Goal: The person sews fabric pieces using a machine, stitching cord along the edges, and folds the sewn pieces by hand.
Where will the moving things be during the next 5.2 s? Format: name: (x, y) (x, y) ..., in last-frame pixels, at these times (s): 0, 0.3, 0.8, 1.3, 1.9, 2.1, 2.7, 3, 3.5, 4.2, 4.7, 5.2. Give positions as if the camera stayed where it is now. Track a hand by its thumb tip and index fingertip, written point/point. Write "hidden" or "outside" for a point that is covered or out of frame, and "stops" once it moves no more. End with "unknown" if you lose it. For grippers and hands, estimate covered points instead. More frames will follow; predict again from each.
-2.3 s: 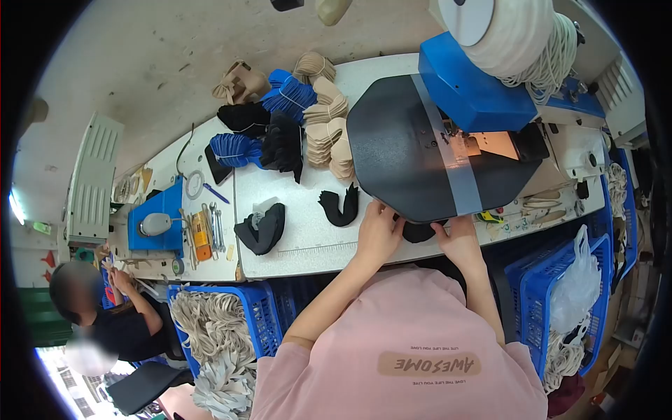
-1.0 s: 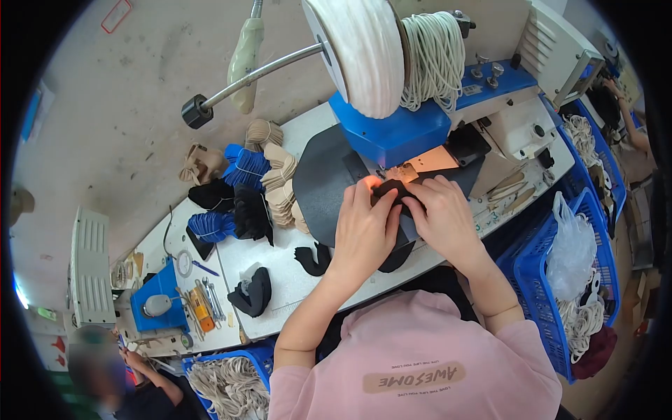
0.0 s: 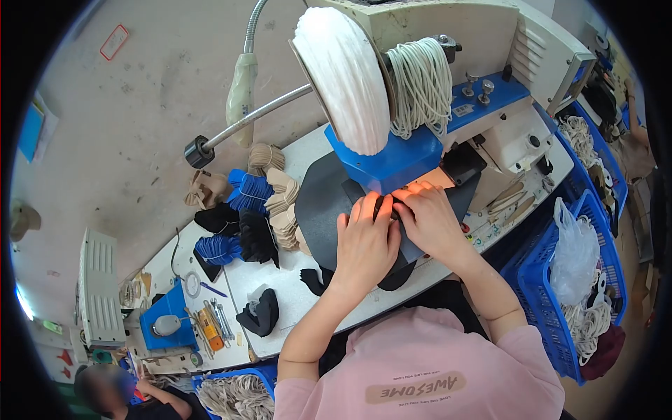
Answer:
black fabric piece: (386, 207) (391, 205) (393, 200) (393, 199) (391, 196) (392, 196) (393, 196) (393, 196) (395, 195) (394, 203) (388, 204) (387, 206)
right hand: (400, 205)/(396, 194) (401, 205)/(398, 195) (414, 203)/(411, 196) (417, 204)/(411, 198) (409, 198)/(402, 195) (411, 195)/(403, 192) (409, 195)/(402, 191) (407, 195)/(401, 191) (412, 193)/(404, 187) (406, 207)/(398, 197) (403, 216)/(395, 204) (403, 216)/(392, 203)

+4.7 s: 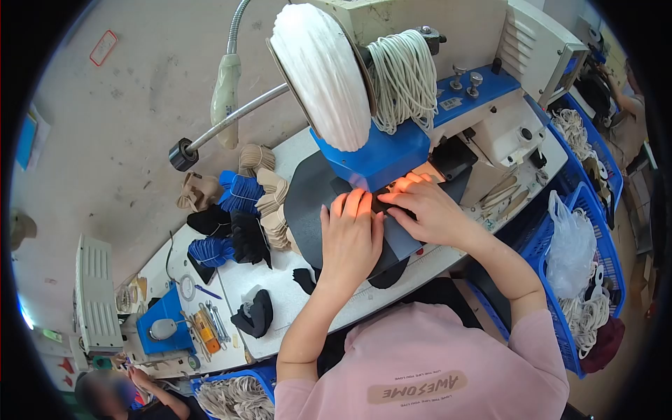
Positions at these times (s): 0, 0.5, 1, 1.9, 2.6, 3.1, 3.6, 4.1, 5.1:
black fabric piece: (377, 201) (376, 203) (366, 199) (351, 193) (375, 232) (385, 236) (383, 240) (373, 242) (373, 207)
left hand: (378, 218)/(368, 198) (374, 219)/(369, 201) (371, 218)/(367, 200) (351, 209)/(348, 192) (392, 263)/(389, 238) (390, 261)/(388, 236) (397, 265)/(382, 243) (397, 267)/(381, 239) (382, 230)/(378, 205)
right hand: (393, 213)/(384, 200) (393, 213)/(381, 200) (392, 213)/(381, 200) (393, 211)/(384, 198) (399, 229)/(395, 224) (410, 234)/(409, 229) (406, 243)/(408, 237) (401, 243)/(401, 231) (392, 207)/(392, 197)

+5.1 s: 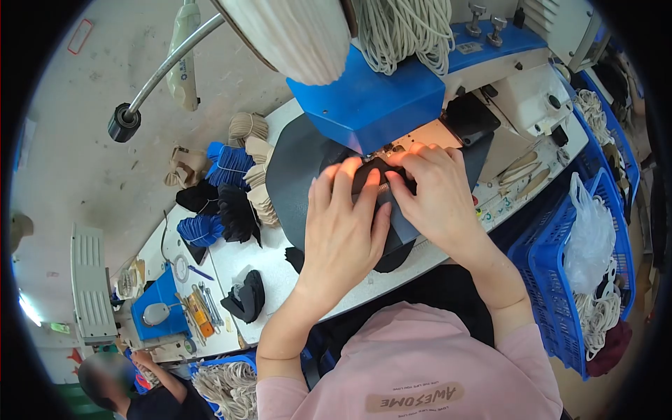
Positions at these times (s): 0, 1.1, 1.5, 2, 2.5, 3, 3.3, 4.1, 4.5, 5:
black fabric piece: (371, 173) (375, 162) (363, 161) (347, 159) (333, 157) (368, 201) (388, 210) (375, 204) stops
left hand: (381, 204)/(376, 171) (372, 191)/(369, 166) (364, 191)/(365, 165) (355, 181)/(361, 159) (341, 178)/(342, 160) (375, 246)/(380, 220) (388, 248)/(392, 221) (396, 261)/(391, 224) stops
right hand: (396, 174)/(395, 162) (393, 167)/(389, 153) (394, 180)/(385, 166) (392, 180)/(382, 161) (394, 180)/(385, 165) (394, 208)/(389, 196) (399, 204)/(395, 186) (411, 204)/(411, 198) (410, 203)/(410, 194) (404, 193)/(406, 184)

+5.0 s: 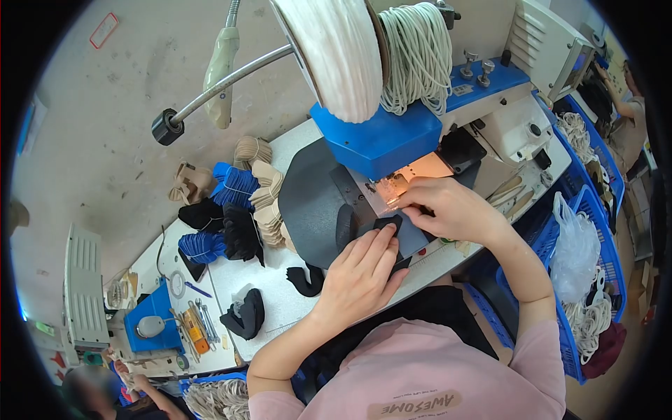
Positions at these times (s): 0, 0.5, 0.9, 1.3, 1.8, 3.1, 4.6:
black fabric piece: (383, 223) (389, 228) (380, 225) (380, 224) (381, 224) (397, 215) (385, 218)
right hand: (405, 215)/(407, 208) (409, 224)/(404, 216) (411, 224)/(406, 216) (415, 226)/(409, 221) (416, 217)/(412, 210) stops

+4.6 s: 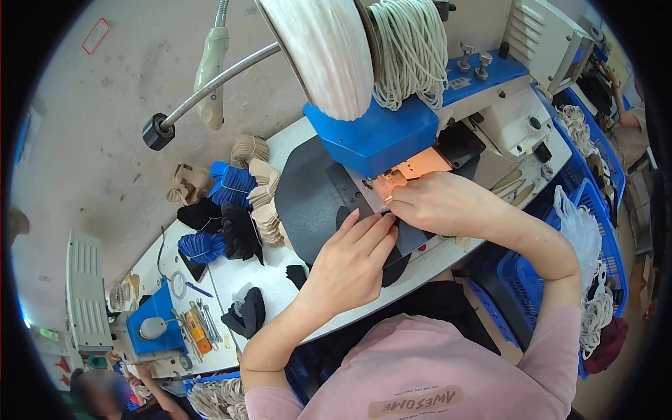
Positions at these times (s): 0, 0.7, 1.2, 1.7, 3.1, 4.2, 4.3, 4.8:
black fabric piece: (382, 215) (388, 221) (392, 219) (393, 217) (388, 198) (383, 194) (384, 195) (381, 190)
right hand: (410, 212)/(407, 204) (406, 217)/(398, 207) (408, 214)/(404, 210) (411, 216)/(403, 211) (398, 209)/(406, 200) (393, 196)/(392, 181) (394, 198)/(395, 184) (396, 200)/(391, 191)

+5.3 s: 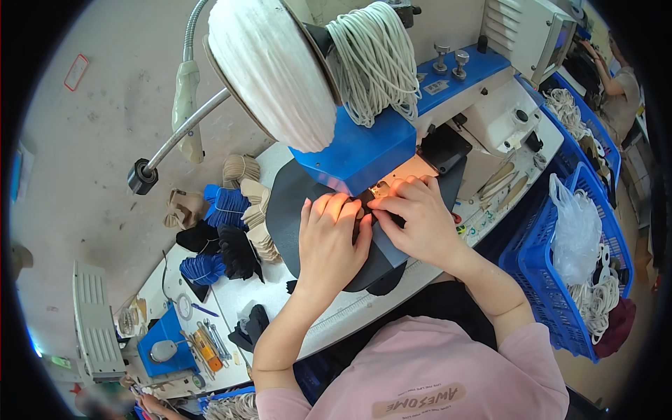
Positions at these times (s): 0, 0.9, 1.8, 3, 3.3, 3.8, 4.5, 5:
black fabric piece: (363, 203) (359, 203) (350, 206) (346, 213) (347, 214) (350, 213) stops

